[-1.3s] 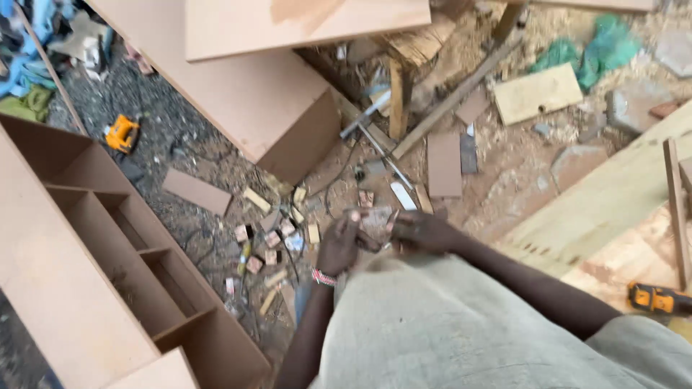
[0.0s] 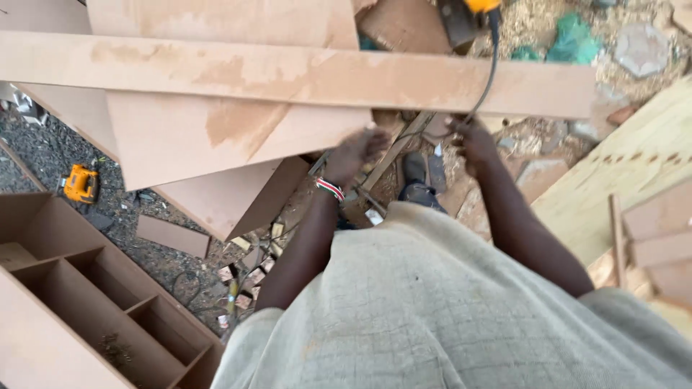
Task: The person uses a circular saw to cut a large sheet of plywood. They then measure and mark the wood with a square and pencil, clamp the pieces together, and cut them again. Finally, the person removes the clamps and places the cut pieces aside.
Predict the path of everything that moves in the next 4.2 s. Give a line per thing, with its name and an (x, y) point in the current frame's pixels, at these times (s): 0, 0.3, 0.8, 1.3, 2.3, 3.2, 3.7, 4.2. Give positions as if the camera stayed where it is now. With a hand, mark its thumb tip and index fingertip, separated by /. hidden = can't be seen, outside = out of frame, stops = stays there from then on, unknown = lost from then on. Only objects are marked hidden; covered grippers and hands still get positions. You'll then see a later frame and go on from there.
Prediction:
long narrow plywood strip: (297, 75) (321, 74) (315, 90) (284, 85) (275, 72) (285, 63) (287, 75) (310, 94)
orange circular saw: (471, 13) (471, 13) (471, 13) outside outside outside stops
large stained plywood sheet: (232, 81) (232, 81) (232, 81) (232, 81) (232, 81) (232, 81) (262, 58) (260, 82)
left hand: (372, 126)/(387, 129) (425, 91)/(428, 100) (426, 113)/(411, 114) (399, 123)/(392, 125) (399, 115)/(391, 116) (353, 143)/(373, 170) (313, 123)/(311, 136) (326, 149)/(318, 154)
right hand: (445, 120)/(452, 118) (546, 138)/(543, 135) outside outside outside (504, 110)/(478, 63) (473, 123)/(456, 69) (463, 161)/(450, 103)

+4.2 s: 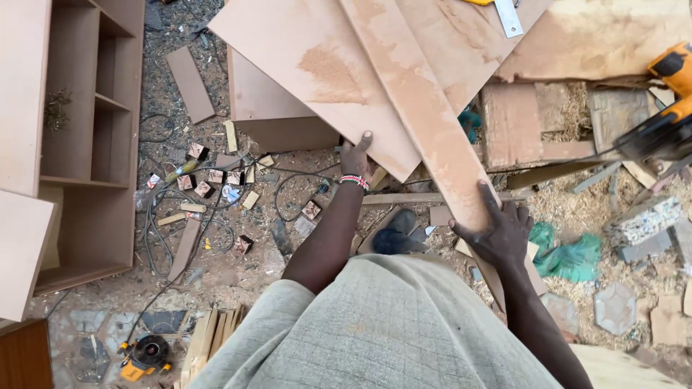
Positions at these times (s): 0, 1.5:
long narrow plywood strip: (409, 76) (512, 17)
large stained plywood sheet: (373, 49) (322, 49)
left hand: (368, 132)/(359, 131) (190, 195)/(192, 199)
right hand: (453, 227)/(484, 182) (515, 118)/(557, 84)

